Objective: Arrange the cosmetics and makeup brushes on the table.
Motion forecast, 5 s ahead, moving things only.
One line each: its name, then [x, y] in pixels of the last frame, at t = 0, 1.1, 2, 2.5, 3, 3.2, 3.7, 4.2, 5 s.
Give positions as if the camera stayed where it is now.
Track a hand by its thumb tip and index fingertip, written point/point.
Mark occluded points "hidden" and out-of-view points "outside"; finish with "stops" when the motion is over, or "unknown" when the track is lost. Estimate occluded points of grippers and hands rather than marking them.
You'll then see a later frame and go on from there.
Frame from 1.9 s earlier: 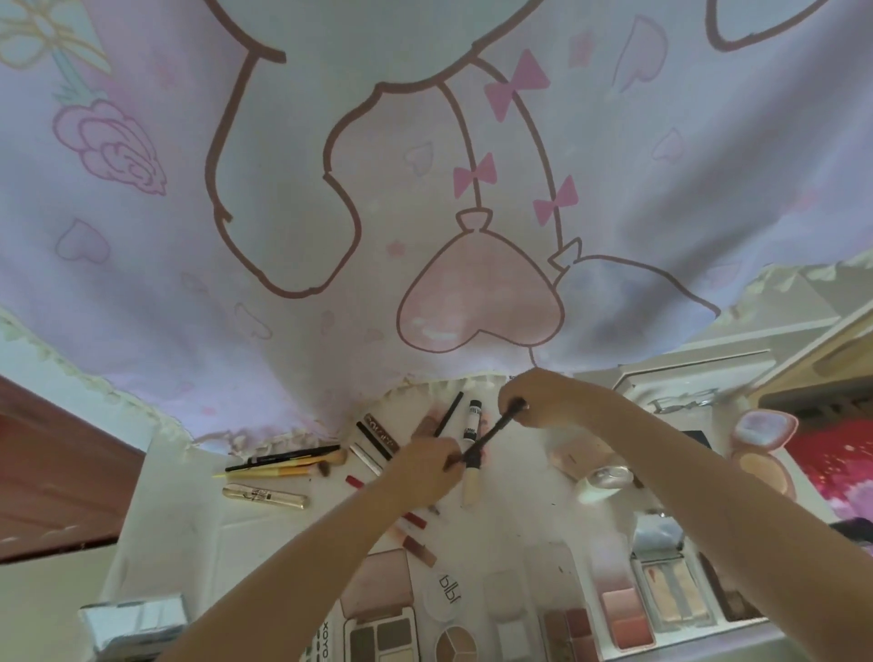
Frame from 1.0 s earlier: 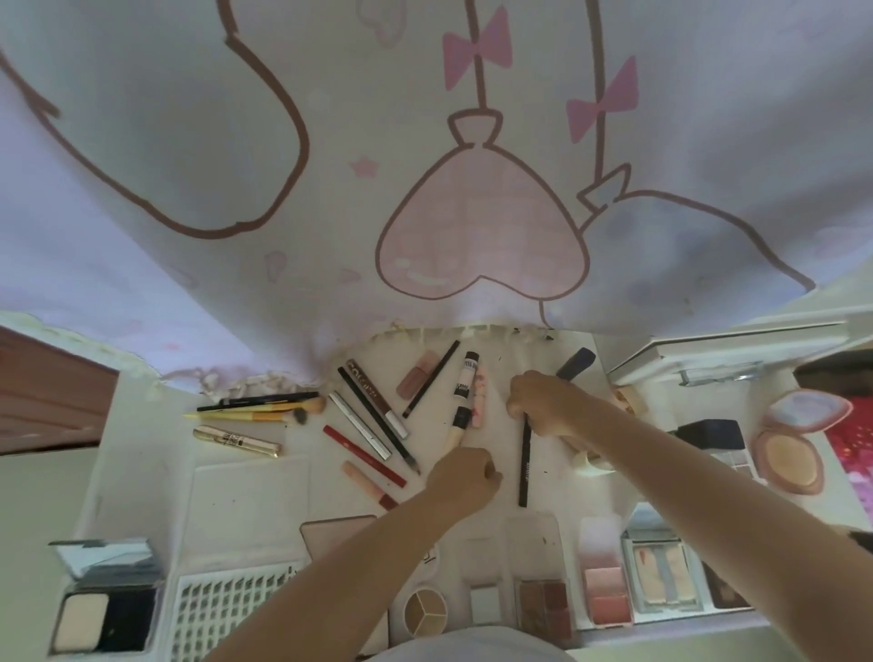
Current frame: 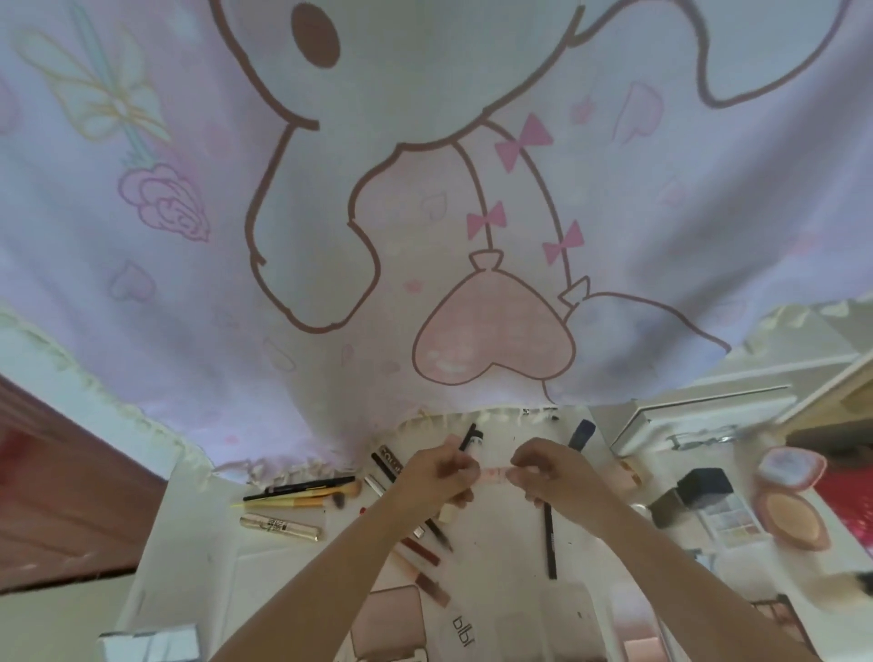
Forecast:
slim pink lip balm tube: [494, 475] [505, 431] [385, 502] [502, 445] [544, 451] [546, 451] [549, 439] stops
beige concealer tube with black cap: [452, 502] [452, 502] [494, 503] [509, 503] [511, 513] [510, 516] [526, 519] [509, 491] [508, 478]
left hand: [475, 472]/[480, 474] [436, 440]/[449, 440] [391, 506]/[388, 508] [500, 440]/[482, 450] [547, 439]/[531, 425] [549, 440]/[534, 426] [549, 436]/[542, 418] [494, 483]/[501, 471] [472, 481]/[482, 477]
right hand: [503, 474]/[510, 475] [534, 426]/[542, 427] [417, 496]/[407, 492] [494, 532]/[503, 488] [497, 543]/[501, 504] [500, 547]/[501, 507] [533, 558]/[517, 532] [505, 513]/[521, 503] [507, 480]/[511, 476]

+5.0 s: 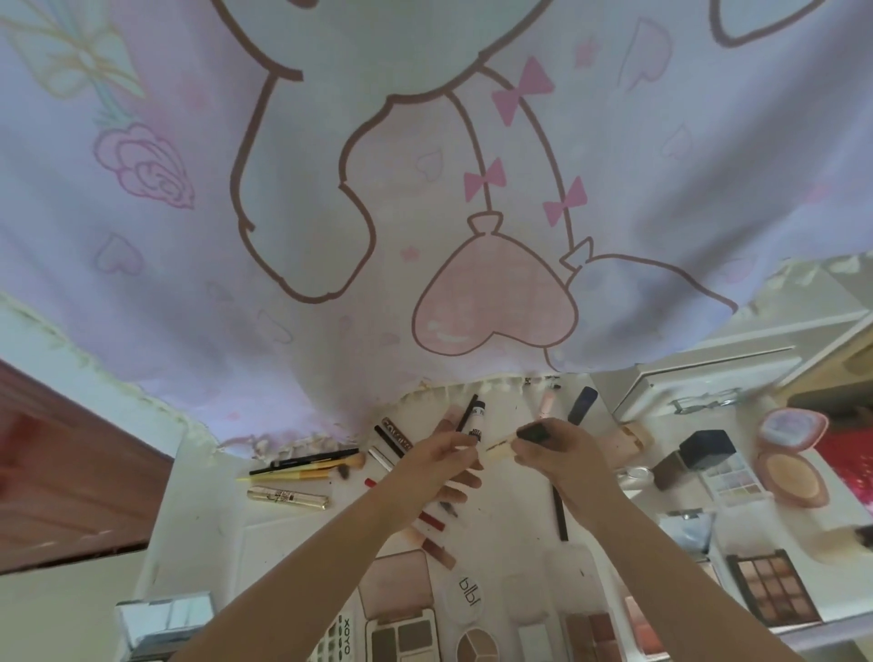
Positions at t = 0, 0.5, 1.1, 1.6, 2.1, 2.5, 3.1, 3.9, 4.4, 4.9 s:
beige concealer tube with black cap: [510, 444] [497, 446] [521, 422] [510, 396] [506, 379] [500, 389] [495, 394] [511, 445] [521, 440] [530, 436]
left hand: [475, 448]/[484, 443] [463, 415]/[473, 447] [488, 385]/[481, 423] [487, 379]/[496, 406] [484, 377]/[488, 378] [469, 373]/[479, 387] [464, 379]/[474, 396] [467, 420]/[478, 445] [421, 485]/[416, 461] [430, 482]/[415, 441]
right hand: [509, 445]/[513, 442] [514, 415]/[537, 456] [521, 375]/[548, 422] [533, 361]/[553, 402] [530, 359]/[521, 373] [520, 367]/[519, 398] [519, 405]/[519, 363] [509, 443]/[508, 436] [533, 444]/[525, 437] [532, 440]/[523, 432]

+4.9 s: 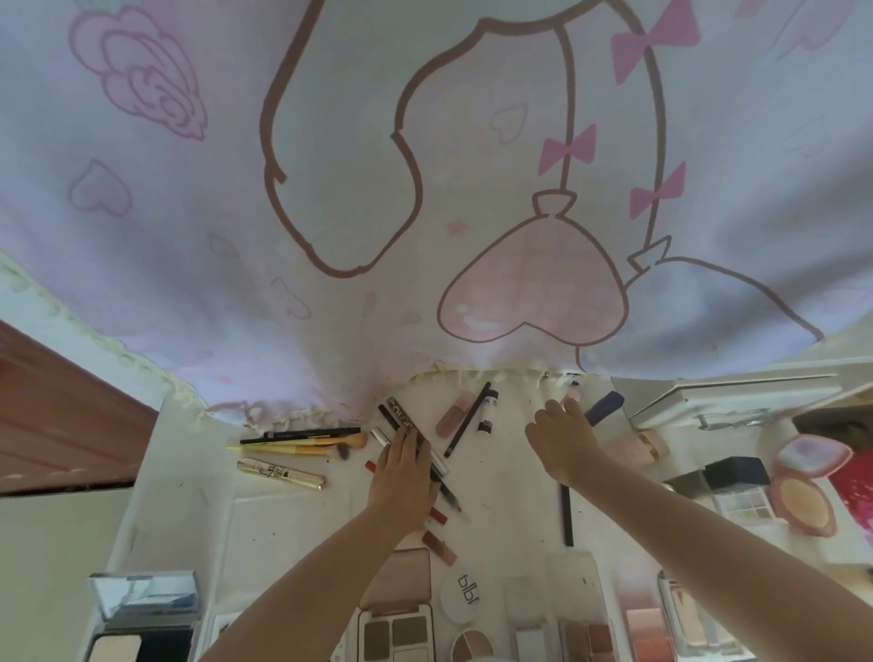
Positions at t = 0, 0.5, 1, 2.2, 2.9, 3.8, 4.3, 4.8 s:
small white bottle with black ends: [487, 411] [487, 406] [487, 418] [478, 450] [478, 408] [488, 409] [490, 420] [498, 435]
left hand: [437, 473]/[423, 427] [440, 469]/[412, 422] [439, 470]/[413, 424] [453, 422]/[468, 436] [445, 373]/[465, 411] [468, 399]/[470, 416] [466, 429]/[472, 411] [474, 448]/[467, 444]
right hand: [548, 440]/[538, 430] [480, 415]/[489, 398] [493, 433]/[497, 436] [492, 417]/[493, 453] [496, 397]/[496, 402] [511, 396]/[503, 412] [513, 405]/[507, 425] [516, 413]/[508, 431]

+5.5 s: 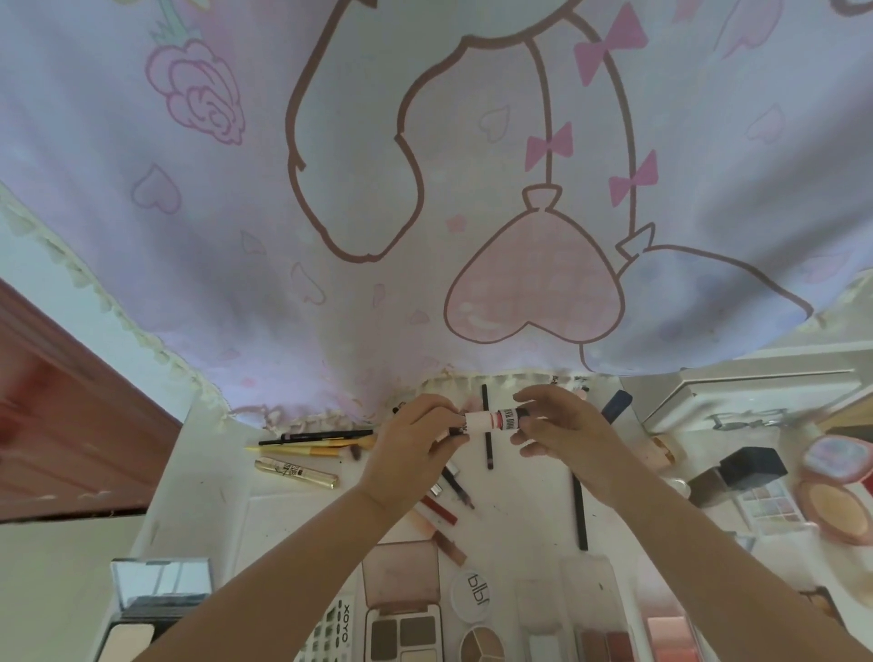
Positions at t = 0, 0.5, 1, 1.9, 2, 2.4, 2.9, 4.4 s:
small white bottle with black ends: [490, 420] [497, 465] [508, 419] hidden hidden hidden hidden [542, 414]
mauve lip gloss tube: [463, 416] [463, 416] [463, 416] [463, 416] [458, 416] [450, 410] [463, 365] [502, 313]
left hand: [462, 437]/[454, 430] [489, 478]/[488, 461] [436, 458]/[415, 415] [437, 454]/[414, 411] [437, 453]/[414, 411] [433, 443]/[412, 406] [438, 347]/[446, 375] [473, 318]/[477, 315]
right hand: [514, 423]/[510, 404] [498, 466]/[489, 454] [513, 411]/[514, 408] [496, 400]/[486, 397] [482, 403]/[465, 399] [471, 406]/[464, 411] [468, 366]/[476, 375] [523, 285]/[509, 321]

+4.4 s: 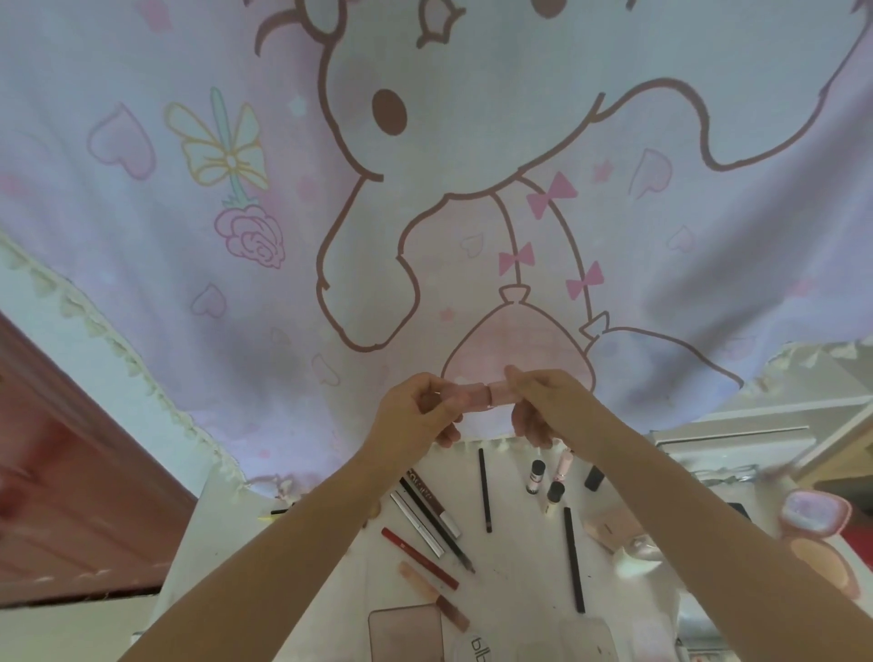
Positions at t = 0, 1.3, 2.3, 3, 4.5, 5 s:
mauve lip gloss tube: [482, 396] [477, 392] [498, 452] hidden [554, 537] [554, 537]
thin black eyebrow pen: [484, 490] [484, 490] [484, 490] [484, 490] [465, 479] [490, 509]
left hand: [461, 397]/[463, 396] [445, 391]/[450, 399] [480, 443]/[479, 458] [439, 518]/[432, 501] [426, 510]/[424, 474] [467, 511]/[449, 512]
right hand: [500, 369]/[490, 398] [505, 409]/[491, 381] [490, 465]/[478, 435] [542, 533]/[534, 530] [480, 489]/[482, 498] [513, 499]/[513, 523]

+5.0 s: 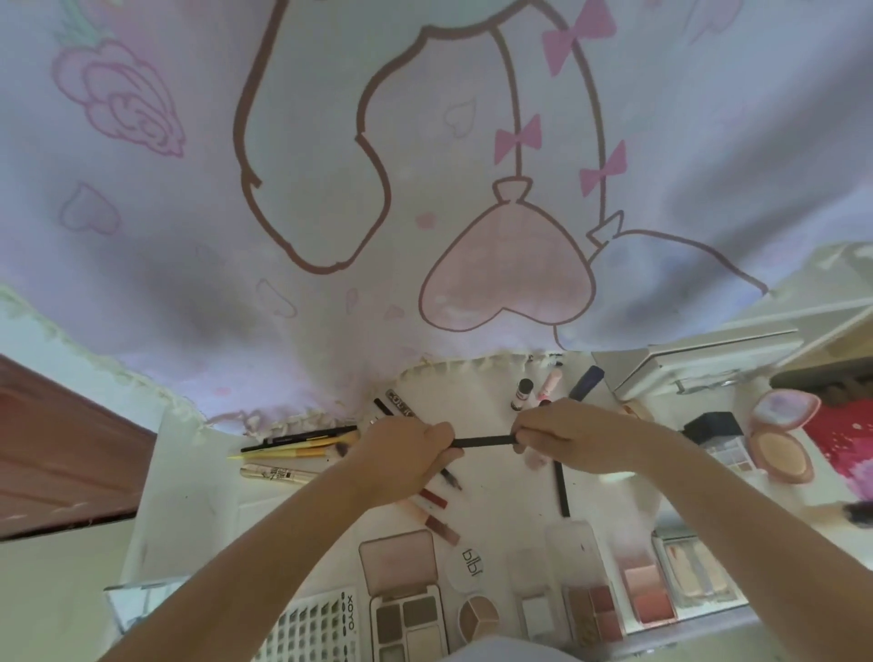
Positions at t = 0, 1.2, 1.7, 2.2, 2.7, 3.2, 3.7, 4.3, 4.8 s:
thin black eyebrow pen: [484, 441] [570, 434] [566, 445] [512, 475] [502, 463] stops
long black sharpened makeup pencil: [439, 468] [439, 468] [439, 468] [439, 468] [439, 468] [439, 468] [439, 468] [423, 433] [445, 413]
left hand: [459, 444]/[438, 444] [481, 415]/[463, 433] [487, 432]/[468, 443] [463, 447]/[464, 440] [473, 426]/[488, 424] [463, 425]/[478, 409] [366, 478]/[373, 457] [402, 492]/[398, 445] [486, 417]/[442, 427]
right hand: [511, 430]/[510, 454] [604, 435]/[592, 462] [598, 444]/[589, 471] [537, 486]/[531, 497] [517, 479]/[515, 478] [506, 491]/[516, 486] [436, 465]/[442, 453] [459, 453]/[460, 462] [504, 415]/[527, 416]

